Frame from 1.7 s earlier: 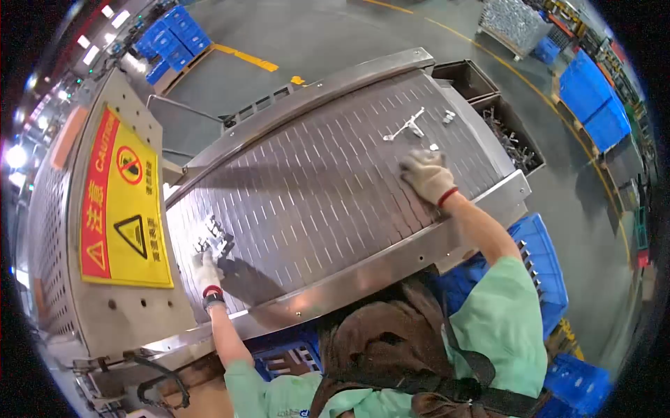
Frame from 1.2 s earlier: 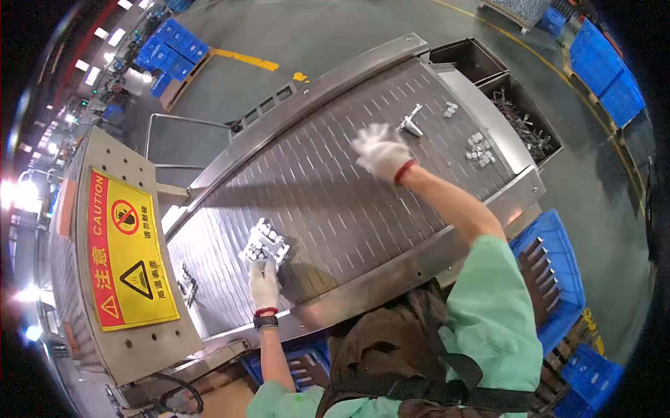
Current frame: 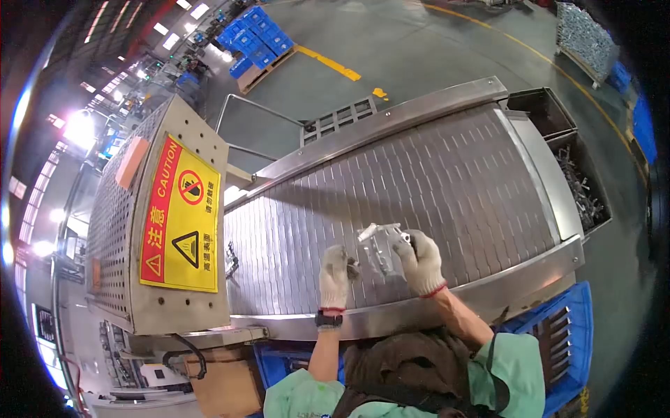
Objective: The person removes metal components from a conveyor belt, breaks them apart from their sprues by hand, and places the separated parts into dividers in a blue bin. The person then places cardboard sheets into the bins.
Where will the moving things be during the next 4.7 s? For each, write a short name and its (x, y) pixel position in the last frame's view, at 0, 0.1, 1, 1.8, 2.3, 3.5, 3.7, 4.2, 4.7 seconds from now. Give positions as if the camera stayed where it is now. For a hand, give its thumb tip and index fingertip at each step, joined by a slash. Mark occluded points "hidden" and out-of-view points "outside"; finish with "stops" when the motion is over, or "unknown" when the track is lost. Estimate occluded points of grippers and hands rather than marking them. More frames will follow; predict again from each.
silver metal casting with sprue: (381, 249) (378, 248) (402, 237) (404, 216) (409, 210) (339, 251) (319, 251) (329, 288) (379, 308)
L-shaped metal handle part: hidden hidden hidden hidden hidden (389, 272) (419, 283) (544, 345) hidden
left hand: (342, 253)/(347, 253) (353, 251)/(352, 248) (380, 225)/(383, 227) (402, 232)/(390, 232) (404, 225)/(398, 230) (332, 277)/(348, 282) (327, 277)/(344, 282) (359, 316)/(373, 324) (397, 344)/(404, 346)
right hand: (398, 244)/(400, 237) (397, 245)/(398, 238) (423, 240)/(418, 242) (409, 243)/(410, 239) (424, 225)/(426, 221) (375, 290)/(392, 276) (404, 298)/(415, 285) (541, 352)/(543, 349) (544, 332)/(557, 321)

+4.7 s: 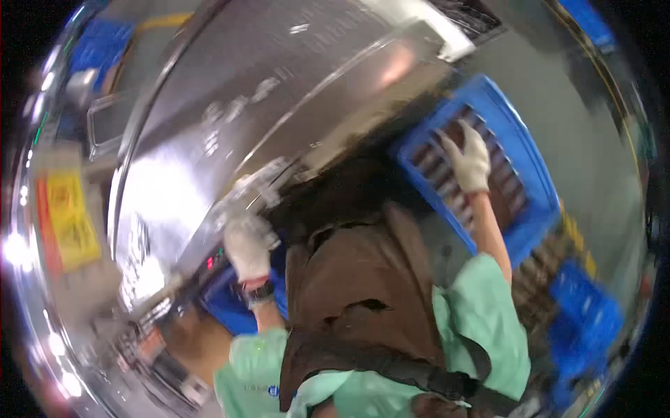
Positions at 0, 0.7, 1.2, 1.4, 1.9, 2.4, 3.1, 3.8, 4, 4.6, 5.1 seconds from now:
silver metal casting with sprue: (251, 191) (320, 151) (292, 39) (286, 28) (269, 1) stops
silver metal casting with sprue: (136, 256) (136, 256) (136, 256) (136, 256) (136, 256) hidden hidden (144, 151) (163, 125) (168, 114) (170, 109)
L-shaped metal handle part: hidden (229, 236) (231, 296) (254, 282) (230, 289) hidden hidden hidden hidden hidden hidden
left hand: (232, 211)/(249, 211) (238, 252)/(235, 245) (234, 295)/(238, 296) (264, 295)/(264, 292) (228, 294)/(229, 294) (133, 232)/(135, 231) (136, 196)/(138, 198) (137, 154)/(142, 149) (145, 136)/(152, 129) (144, 131)/(163, 128) (139, 123)/(147, 125)
right hand: (448, 139)/(461, 122) (231, 220)/(235, 217) (165, 176)/(161, 142) (168, 204)/(169, 183) (189, 211)/(188, 202) (183, 217)/(185, 209) (172, 194)/(168, 176) (216, 89)/(227, 57) (173, 135)/(179, 109) (164, 82)/(177, 87) (154, 122)/(160, 120)

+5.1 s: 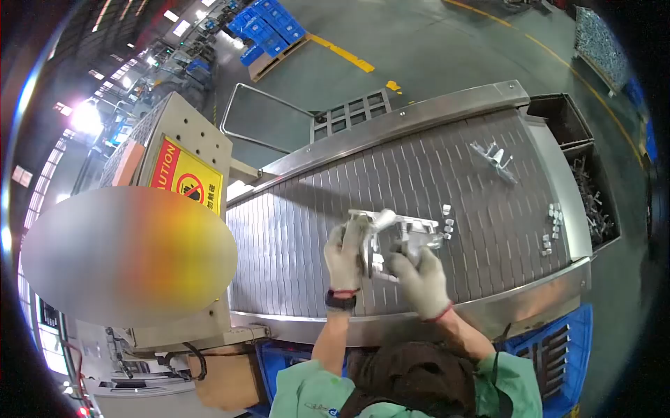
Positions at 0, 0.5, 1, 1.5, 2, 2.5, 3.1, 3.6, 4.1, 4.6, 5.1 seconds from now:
silver metal casting with sprue: (396, 238) (386, 234) (382, 235) (330, 272) (368, 335) (411, 358) (459, 347) (426, 352) (460, 283) (472, 186) (472, 186)
L-shaped metal handle part: hidden hidden hidden (299, 325) (535, 362) (541, 379) (559, 398) hidden hidden hidden hidden
L-shaped metal handle part: hidden hidden hidden hidden hidden hidden hidden (440, 393) (296, 387) (320, 386) (302, 388)
left hand: (357, 228)/(357, 228) (372, 244)/(371, 239) (362, 256)/(361, 257) (298, 296)/(328, 285) (356, 318)/(371, 331) (428, 345)/(436, 354) (476, 369)/(466, 376) (450, 402)/(446, 391) (303, 389)/(310, 388) (322, 397)/(320, 394) (293, 387)/(296, 387)
right hand: (393, 259)/(390, 252) (381, 260)/(377, 259) (377, 252)/(383, 252) (319, 311)/(330, 298) (513, 347)/(518, 335) (535, 386)/(535, 385) (518, 379)/(540, 355) (438, 359)/(420, 369) (392, 352)/(395, 345) (339, 332)/(346, 320) (341, 326)/(348, 317)

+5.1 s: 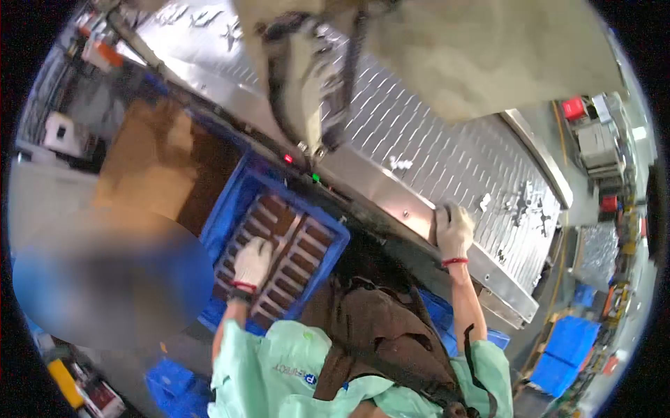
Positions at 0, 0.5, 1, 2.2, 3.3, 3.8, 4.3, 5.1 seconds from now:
silver metal casting with sprue: (522, 203) (522, 203) (522, 203) (529, 208) (542, 224) stops
silver metal casting with sprue: hidden hidden (344, 45) (455, 170) (522, 200) (497, 179) (503, 165) (523, 206)
L-shaped metal handle part: hidden hidden hidden hidden hidden (516, 202) (485, 214) (521, 246)
left hand: (268, 245)/(266, 246) (380, 102)/(370, 109) (348, 41)/(335, 50) (446, 162)/(437, 139) (519, 185)/(513, 179) (505, 167)/(495, 153) (507, 181)/(495, 188) (550, 243)/(547, 239)
right hand: (441, 209)/(445, 205) (437, 156)/(439, 151) (474, 155)/(482, 146) (521, 222)/(525, 220) (523, 207)/(510, 204) (521, 213)/(514, 210) (494, 199)/(492, 202) (519, 248)/(516, 243)

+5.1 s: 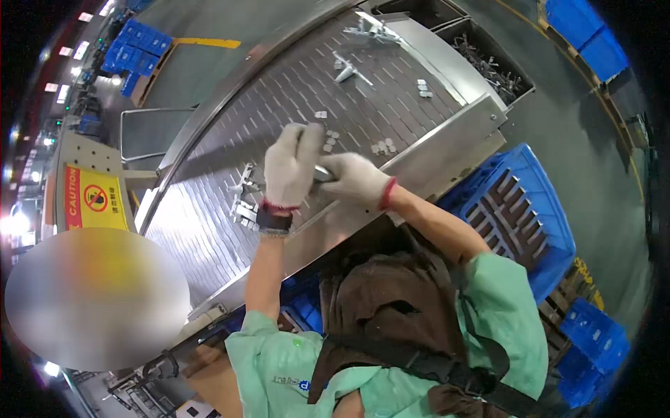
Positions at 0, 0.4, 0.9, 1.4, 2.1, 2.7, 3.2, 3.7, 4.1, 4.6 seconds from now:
silver metal casting with sprue: (247, 196) (267, 198) (282, 179) (284, 191) (305, 231) (290, 173) (237, 180) (249, 163) (326, 166) (329, 126)
L-shaped metal handle part: (323, 173) (437, 143) (529, 259) (529, 257) hidden hidden hidden hidden hidden hidden
left hand: (315, 135)/(314, 132) (251, 193)/(243, 192) (281, 200)/(264, 209) (257, 196)/(265, 207) (306, 234)/(304, 227) (273, 191)/(246, 178) (257, 214)/(256, 208) (262, 193)/(249, 185) (316, 191)/(307, 174) (248, 235)/(248, 234)
right hand: (317, 189)/(317, 181) (434, 163)/(439, 146) (530, 262)/(531, 263) (536, 251)/(541, 248) (320, 208)/(312, 187) (299, 159)/(312, 141) (240, 181)/(235, 162) (251, 172)/(248, 156) (307, 167)/(303, 172) (326, 131)/(325, 116)

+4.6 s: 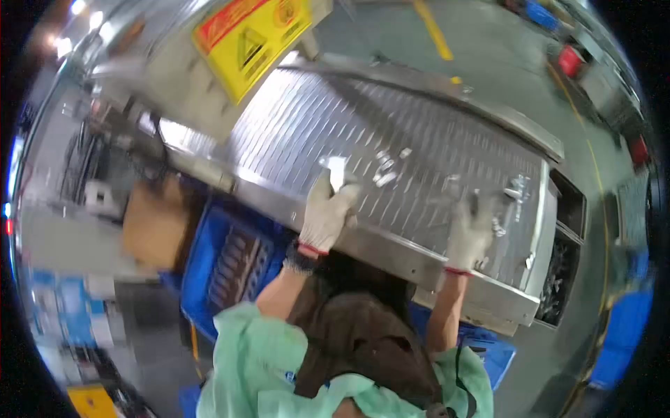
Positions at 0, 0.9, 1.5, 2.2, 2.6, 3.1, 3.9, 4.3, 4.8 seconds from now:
silver metal casting with sprue: (461, 199) (458, 219) stops
L-shaped metal handle part: (335, 170) (229, 301) (229, 297) (211, 292) (211, 292) (211, 292) hidden hidden hidden
brown cardboard sheet: (157, 225) (157, 225) (157, 225) (155, 224) (152, 222) (157, 226) (179, 245) (222, 273) (234, 279)
left hand: (358, 189)/(352, 186) (226, 307)/(227, 303) (225, 309)/(225, 307) (130, 244)/(129, 250) (129, 243)/(128, 245) (141, 259)/(141, 258) (122, 266)/(117, 263) (203, 288)/(205, 292) (223, 287)/(224, 291)
right hand: (468, 205)/(473, 195) (311, 208)/(320, 202) (312, 205)/(327, 198) (321, 201)/(337, 196) (317, 199)/(334, 197) (199, 223)/(198, 202) (181, 200)/(188, 201) (213, 227)/(224, 227) (226, 272)/(228, 258)

